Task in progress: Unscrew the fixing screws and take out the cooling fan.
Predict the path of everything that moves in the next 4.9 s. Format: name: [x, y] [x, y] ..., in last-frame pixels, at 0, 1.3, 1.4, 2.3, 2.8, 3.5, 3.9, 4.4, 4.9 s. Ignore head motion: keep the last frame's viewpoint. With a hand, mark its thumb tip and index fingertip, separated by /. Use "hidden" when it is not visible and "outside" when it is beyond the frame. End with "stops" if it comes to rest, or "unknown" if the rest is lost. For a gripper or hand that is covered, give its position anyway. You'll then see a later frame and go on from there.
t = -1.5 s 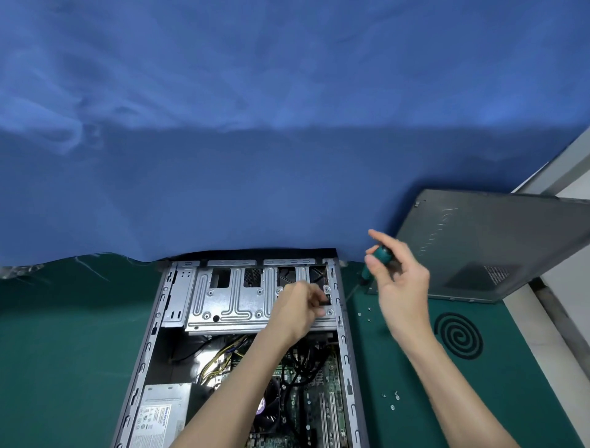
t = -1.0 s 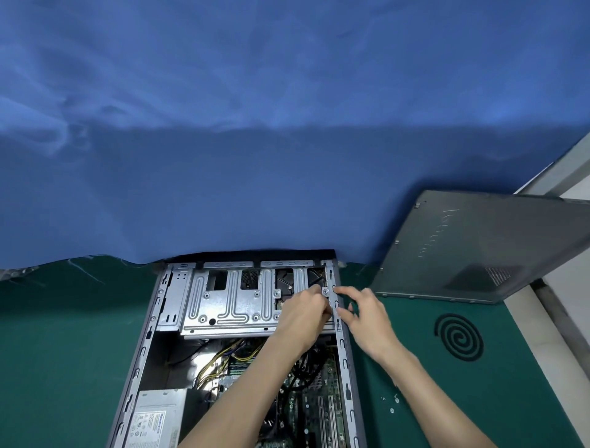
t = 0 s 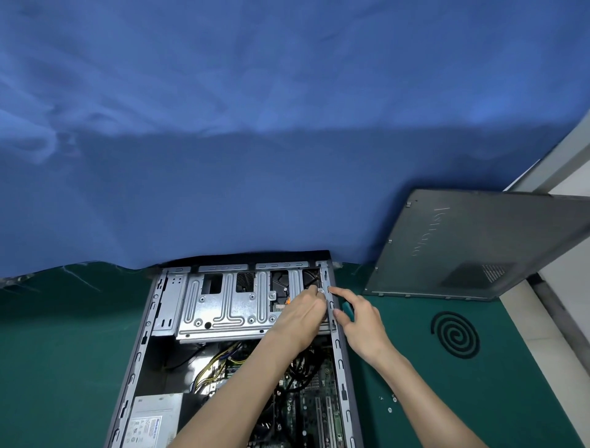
teal-handled screwdriver: [348, 309] [353, 310] [385, 363] [408, 371] [364, 300] [378, 366] stops
hard disk drive: [281, 289] [281, 289] [281, 289] [281, 289] [281, 289] [281, 289] [275, 310] [290, 344] [280, 387]
small silver screw: hidden hidden [335, 296] [372, 320] hidden hidden hidden hidden hidden
left hand: [314, 307]/[319, 300] [311, 311]/[322, 299] [328, 294]/[327, 294] [304, 283]/[301, 274] [290, 316]/[283, 314] [276, 342]/[276, 344] [277, 342]/[279, 345] [288, 352]/[277, 349] [279, 399]/[265, 382]
right hand: [335, 310]/[328, 286] [335, 308]/[335, 291] [336, 296]/[338, 297] [375, 322]/[375, 321] [342, 285]/[347, 296] [327, 313]/[340, 314] [327, 312]/[340, 316] stops

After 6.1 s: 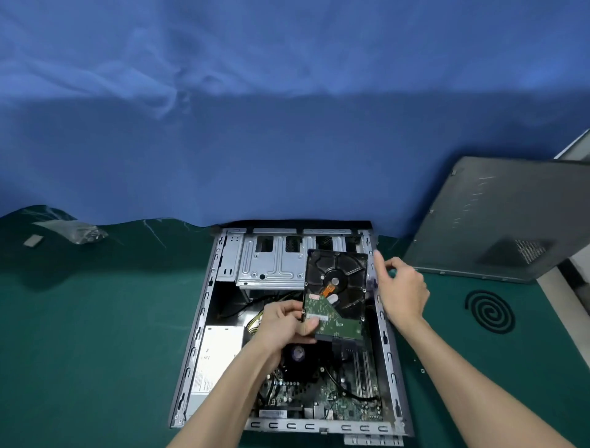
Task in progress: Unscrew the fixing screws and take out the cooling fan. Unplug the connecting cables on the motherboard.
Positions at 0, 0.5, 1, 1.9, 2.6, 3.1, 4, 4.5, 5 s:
teal-handled screwdriver: [392, 272] [397, 313] [389, 316] [377, 321] [367, 310] [364, 292] [450, 342] [425, 323] [430, 332]
hard disk drive: [336, 295] [357, 238] [373, 233] [373, 233] [357, 234] [360, 229] [467, 295] [450, 292] [443, 288]
black SATA power cable: [337, 335] [337, 335] [337, 314] [339, 315] [335, 315] [336, 324] [334, 316] [332, 319] [333, 321]
left hand: [319, 326]/[315, 317] [326, 248]/[327, 251] [353, 253]/[354, 285] [355, 260]/[356, 287] [347, 254]/[342, 280] [325, 274]/[327, 302] [341, 253]/[350, 271] [343, 253]/[352, 271] [338, 254]/[348, 272]
right hand: [375, 251]/[382, 273] [359, 245]/[363, 253] [381, 234]/[398, 252] [381, 234]/[397, 254] [368, 235]/[375, 255] [366, 230]/[373, 241] [466, 304]/[466, 312] [444, 299]/[440, 300] [439, 303]/[431, 303]

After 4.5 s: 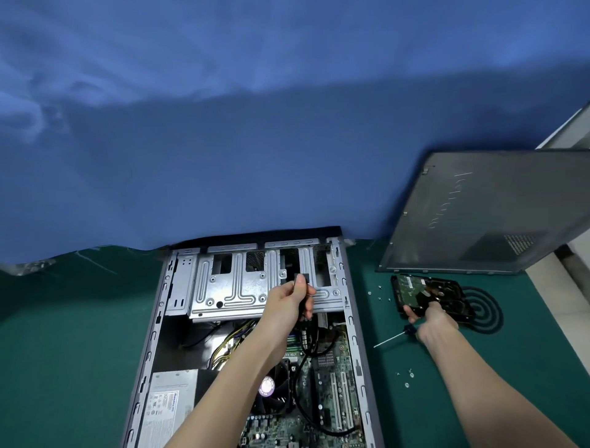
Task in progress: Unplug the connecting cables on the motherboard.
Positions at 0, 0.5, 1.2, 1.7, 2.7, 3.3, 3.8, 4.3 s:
teal-handled screwdriver: [407, 332] [413, 342] [296, 329] [350, 383] [392, 389] [409, 390] [404, 413] [416, 406]
black SATA power cable: [309, 334] [306, 337] [300, 364] [325, 337] [349, 333] [365, 371] [404, 405] [426, 401]
black SATA data cable: [327, 346] [323, 347] hidden hidden [289, 381] stops
left hand: [304, 275]/[315, 295] [298, 278]/[310, 298] [294, 295]/[303, 306] [271, 344]/[275, 334] [258, 380]/[271, 353] [323, 389]/[330, 387] [363, 387]/[352, 384] [270, 342]/[269, 323]
right hand: [426, 304]/[421, 305] [421, 308]/[412, 311] [263, 345]/[277, 333] [304, 342]/[306, 345] [347, 314]/[349, 329] [332, 319]/[348, 351] [331, 368]/[347, 370] [339, 358]/[350, 366]

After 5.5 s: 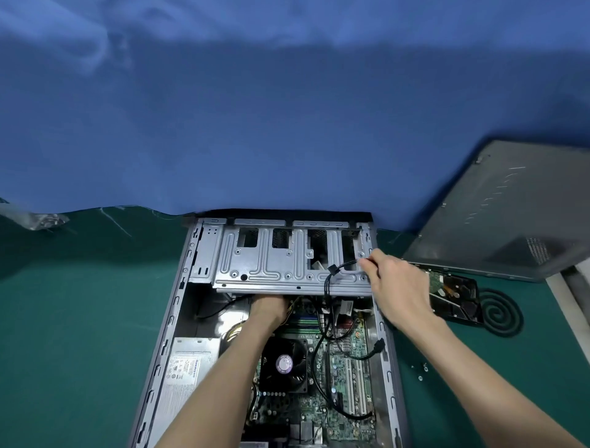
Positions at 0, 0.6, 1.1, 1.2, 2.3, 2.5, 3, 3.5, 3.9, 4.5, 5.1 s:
teal-handled screwdriver: [437, 297] [429, 294] [426, 292] [428, 293] [426, 292] [426, 293] [508, 242] [536, 336] [492, 322] [446, 342] [439, 346]
black SATA power cable: [350, 264] [346, 259] [349, 255] [349, 254] [350, 252] [351, 257] [483, 207] [523, 267] [470, 289] [443, 307] [443, 307]
black SATA data cable: [347, 354] [347, 354] [347, 354] [347, 354] [347, 354] [347, 354] [347, 354] [347, 354] [347, 354] [358, 373] [347, 337]
left hand: [278, 301]/[279, 296] [287, 307]/[289, 281] [283, 295]/[292, 273] [279, 296]/[288, 273] [272, 296]/[287, 277] [250, 322]/[271, 297] [328, 273]/[321, 282] [349, 263]/[352, 256] [327, 286]/[324, 284] [348, 314]/[339, 300] [344, 358]/[347, 353]
right hand: [360, 256]/[372, 266] [354, 254]/[373, 269] [357, 252]/[374, 268] [357, 252]/[374, 267] [358, 253]/[374, 269] [357, 254]/[373, 270] [474, 214]/[477, 235] [526, 263]/[516, 284] [485, 262]/[484, 276] [370, 272]/[385, 261] [350, 352]/[332, 321]

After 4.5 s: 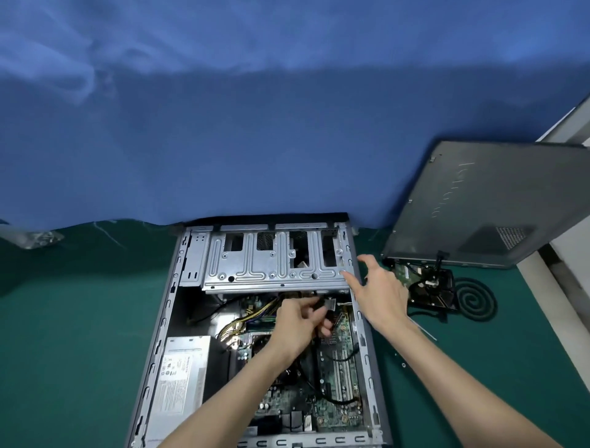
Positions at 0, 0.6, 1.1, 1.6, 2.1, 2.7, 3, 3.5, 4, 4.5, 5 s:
teal-handled screwdriver: [417, 325] [407, 332] [397, 325] hidden hidden hidden hidden [475, 333] [431, 328] [445, 339] [400, 296]
black SATA data cable: [334, 357] [325, 324] [329, 357] [354, 302] [345, 294] [342, 280] [352, 277] [473, 282] [424, 275] [402, 257] [402, 257]
left hand: [327, 306]/[320, 296] [324, 347]/[328, 343] [319, 330]/[323, 321] [312, 330]/[316, 308] [317, 314]/[323, 303] [320, 310]/[328, 314] [322, 306]/[323, 298] [321, 277]/[320, 255] [320, 281]/[320, 267] [310, 293]/[315, 275] [264, 310]/[268, 302]
right hand: [345, 267]/[360, 256] [331, 341]/[314, 314] [330, 337]/[324, 324] [339, 291]/[335, 291] [338, 282]/[340, 285] [343, 268]/[346, 283] [354, 264]/[355, 277] [500, 277]/[479, 287] [434, 280]/[421, 299] [445, 279]/[430, 301] [417, 268]/[418, 274]

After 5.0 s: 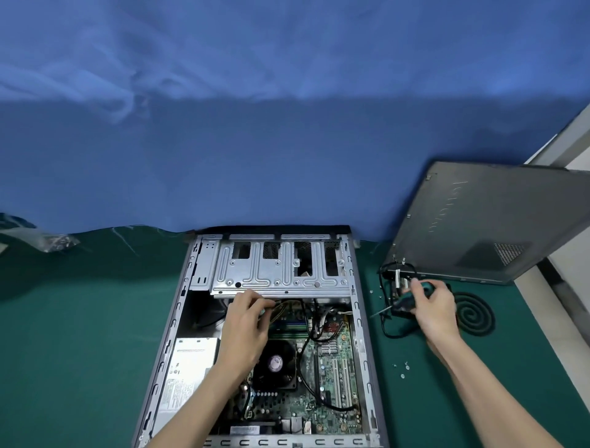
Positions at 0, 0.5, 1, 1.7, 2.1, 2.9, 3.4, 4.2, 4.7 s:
teal-handled screwdriver: [398, 304] [404, 336] [395, 328] stops
black cable with orange connector: [307, 385] [307, 385] [307, 385] [304, 377] [301, 379] [302, 364] [307, 341] [305, 264] [276, 263]
left hand: [268, 315]/[273, 307] [298, 333]/[301, 329] [329, 358]/[326, 353] [353, 408]/[353, 387] [334, 406]/[341, 398] [359, 395]/[352, 396] [312, 332]/[314, 352] [299, 258]/[305, 269] [282, 265]/[278, 271]
right hand: [415, 279]/[416, 285] [413, 345]/[427, 348] [401, 321]/[405, 320] [350, 323]/[363, 290] [351, 325]/[363, 292] [352, 324]/[363, 292] [345, 327]/[356, 298] [314, 275]/[300, 255] [312, 277]/[277, 257]

